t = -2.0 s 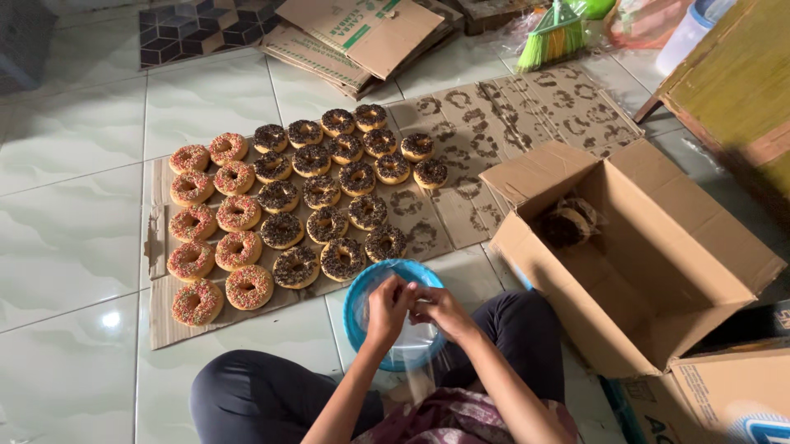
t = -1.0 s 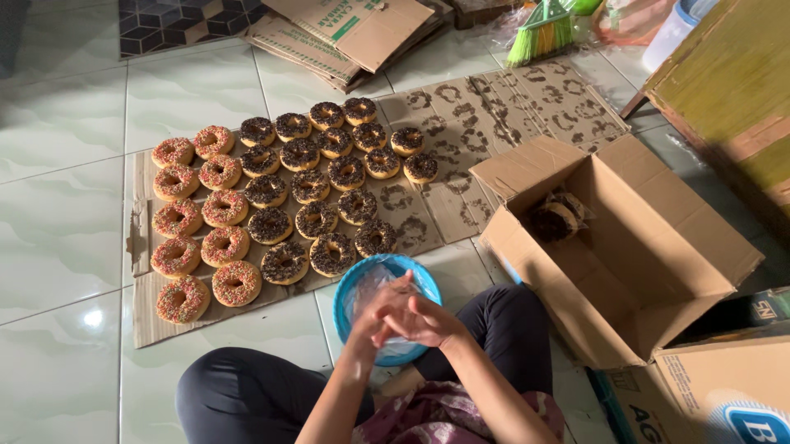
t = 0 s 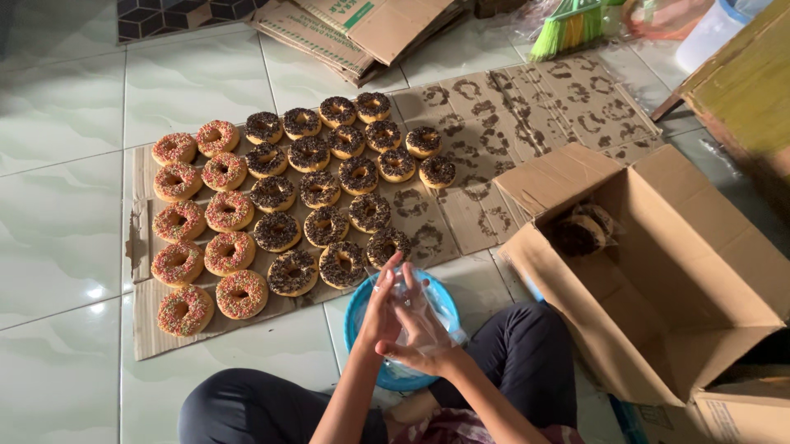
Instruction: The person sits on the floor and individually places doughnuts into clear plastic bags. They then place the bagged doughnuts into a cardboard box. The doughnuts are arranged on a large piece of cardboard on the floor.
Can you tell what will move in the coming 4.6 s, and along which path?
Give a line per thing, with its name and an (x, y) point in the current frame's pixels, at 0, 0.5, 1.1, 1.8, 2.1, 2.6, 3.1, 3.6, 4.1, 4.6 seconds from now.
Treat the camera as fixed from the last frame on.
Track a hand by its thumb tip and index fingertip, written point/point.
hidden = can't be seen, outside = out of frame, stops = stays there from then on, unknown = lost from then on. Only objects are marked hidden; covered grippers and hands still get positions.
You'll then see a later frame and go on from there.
chocolate sprinkle doughnut: (396, 165) (396, 165) (395, 160) (420, 213) (417, 275) (430, 286) (415, 276) (399, 264) (403, 259) (395, 268)
clear plastic bag: (413, 308) (366, 260) (337, 253) (347, 248) (368, 245) (397, 257) (405, 263) (398, 262) (402, 257) (394, 275)
left hand: (389, 275)/(399, 256) (329, 240)/(338, 238) (299, 240)/(311, 235) (289, 241)/(328, 230) (307, 243)/(340, 231) (377, 257)/(365, 235) (386, 263)/(389, 245) (394, 273)/(407, 263) (403, 282)/(392, 261) (350, 259)/(400, 244)
right hand: (382, 350)/(391, 278) (385, 295)/(388, 279) (394, 180)/(397, 178) (450, 217)/(432, 210) (454, 271)/(428, 266) (462, 286)/(446, 278) (420, 310)/(446, 271) (425, 297)/(435, 272) (441, 276)/(438, 276) (408, 328)/(403, 316)

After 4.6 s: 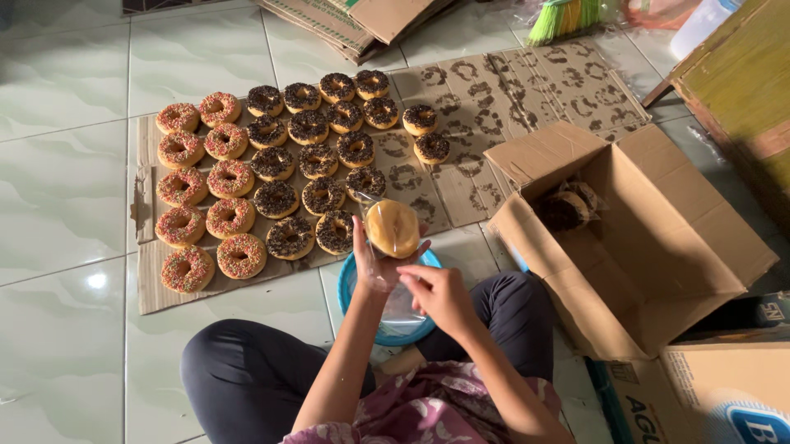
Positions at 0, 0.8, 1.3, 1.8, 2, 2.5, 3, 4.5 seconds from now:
chocolate sprinkle doughnut: (393, 228) (370, 235) (392, 243) (430, 269) (431, 266) (426, 248) (447, 254) (549, 198)
clear plastic bag: (391, 234) (370, 235) (392, 243) (429, 261) (431, 258) (426, 244) (445, 251) (549, 196)
left hand: (351, 219)/(398, 208) (335, 227)/(378, 214) (362, 234)/(399, 229) (402, 244)/(412, 244) (401, 235)/(405, 237) (396, 229)/(393, 231) (393, 231)/(392, 220) (386, 276)/(381, 256)
right hand: (402, 280)/(399, 270) (452, 279)/(456, 270) (409, 265)/(412, 258) (451, 239)/(444, 243) (458, 243)/(449, 241) (463, 237)/(456, 226) (469, 218)/(467, 225) (538, 197)/(538, 191)

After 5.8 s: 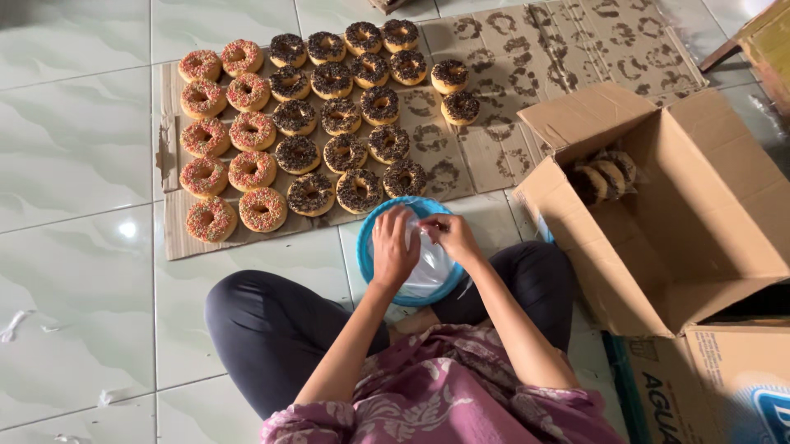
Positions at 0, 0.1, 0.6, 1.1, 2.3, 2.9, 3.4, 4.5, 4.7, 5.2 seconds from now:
chocolate sprinkle doughnut: (404, 179) (404, 179) (404, 179) (404, 179) (404, 179) (401, 177) (446, 183) (430, 203) (431, 211) (403, 198)
clear plastic bag: (422, 247) (420, 245) (426, 255) (416, 261) (386, 225) (360, 204) (376, 184) (425, 193) (424, 202) (408, 203)
left hand: (416, 230)/(409, 216) (418, 223)/(413, 215) (422, 214)/(424, 227) (423, 223)/(433, 230) (348, 203)/(357, 204) (323, 193)/(338, 191) (326, 182)/(345, 184) (416, 207)/(421, 188) (409, 202)/(424, 194) (406, 205)/(409, 197)
right hand: (425, 229)/(421, 226) (425, 232)/(420, 229) (437, 225)/(438, 238) (437, 236)/(412, 265) (422, 232)/(419, 235) (416, 194)/(420, 187) (475, 191)/(463, 182) (437, 237)/(465, 199) (436, 238)/(454, 204) (453, 237)/(453, 217)

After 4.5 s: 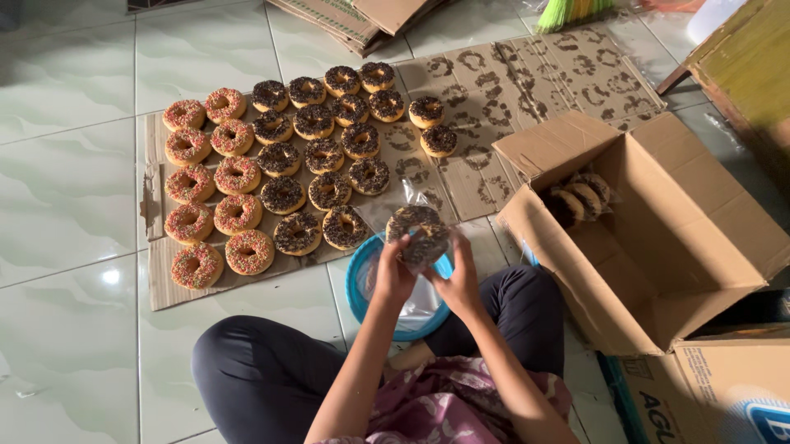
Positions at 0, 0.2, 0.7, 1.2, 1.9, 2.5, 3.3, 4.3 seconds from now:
chocolate sprinkle doughnut: (416, 234) (418, 242) (390, 230) (403, 231) (403, 242) (382, 245) (431, 273) (445, 258)
clear plastic bag: (411, 224) (410, 233) (395, 234) (407, 237) (403, 248) (382, 245) (427, 264) (446, 252)
left hand: (402, 239)/(407, 219) (395, 233)/(410, 224) (392, 236)/(395, 228) (376, 238)/(389, 229) (367, 230)/(406, 222) (342, 242)/(382, 228) (396, 243)/(399, 246) (404, 232)/(428, 229)
right hand: (425, 267)/(450, 228) (424, 268)/(440, 234) (441, 265)/(439, 246) (424, 265)/(424, 259) (398, 303)/(403, 304) (436, 268)/(435, 252) (459, 247)/(451, 245) (475, 222)/(477, 213)

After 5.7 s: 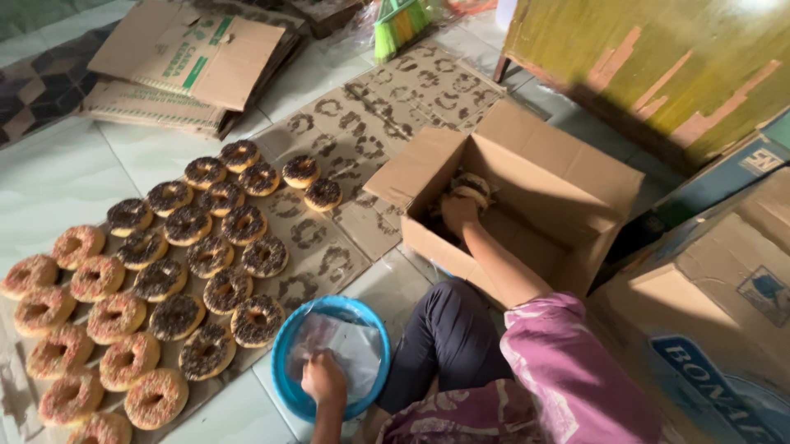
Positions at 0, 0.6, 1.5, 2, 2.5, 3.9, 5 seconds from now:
chocolate sprinkle doughnut: (462, 203) (460, 234) stops
chocolate sprinkle doughnut: (264, 258) (264, 258) (264, 258) (264, 258) (264, 258) (317, 319) (303, 320)
clear plastic bag: (462, 203) (460, 234) stops
clear plastic bag: hidden (335, 355) (329, 394) (329, 370) (321, 361) (266, 320) (312, 320)
left hand: (330, 358)/(333, 357) (333, 369)/(328, 354) (326, 346)/(346, 346) (274, 368)/(309, 335) (269, 348)/(280, 329) (217, 337)/(232, 320) (310, 331)/(316, 315)
right hand: (445, 200)/(447, 196) (344, 333)/(347, 327) (337, 390)/(295, 400) (305, 420)/(293, 355) (296, 424)/(293, 377) (356, 319)/(347, 292) (367, 343)/(361, 318)

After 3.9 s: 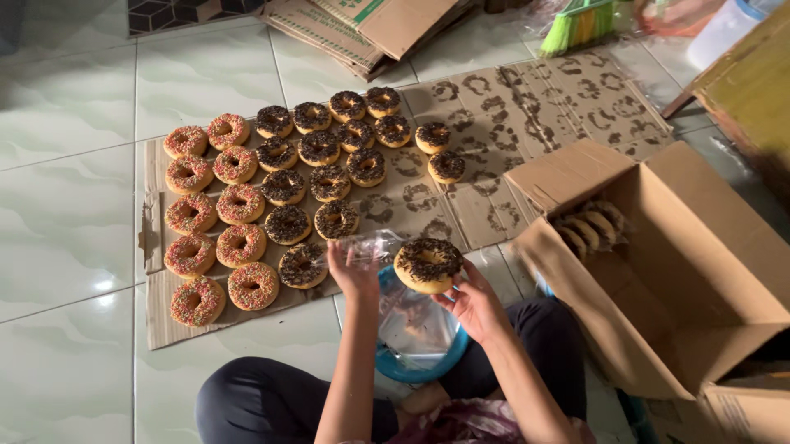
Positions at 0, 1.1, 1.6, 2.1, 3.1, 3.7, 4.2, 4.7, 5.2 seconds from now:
chocolate sprinkle doughnut: (427, 264) (411, 259) (432, 266) (417, 279) (405, 284) (449, 311) (452, 300) (478, 301) (461, 297)
clear plastic bag: (368, 250) (416, 264) (432, 271) (414, 287) (405, 284) (447, 302) (451, 294) (473, 297) (461, 292)
left hand: (330, 247)/(338, 239) (412, 273)/(418, 262) (391, 276)/(401, 265) (376, 267)/(417, 256) (362, 270)/(408, 260) (419, 279)/(426, 280) (415, 273)/(412, 274) (415, 271)/(410, 276) (442, 279)/(444, 269)
right hand: (457, 278)/(453, 253) (458, 304)/(459, 280) (446, 306)/(448, 299) (416, 341)/(421, 334) (434, 311)/(436, 301) (475, 284)/(466, 287) (487, 283)/(481, 275) (508, 269)/(499, 272) (525, 266)/(525, 256)

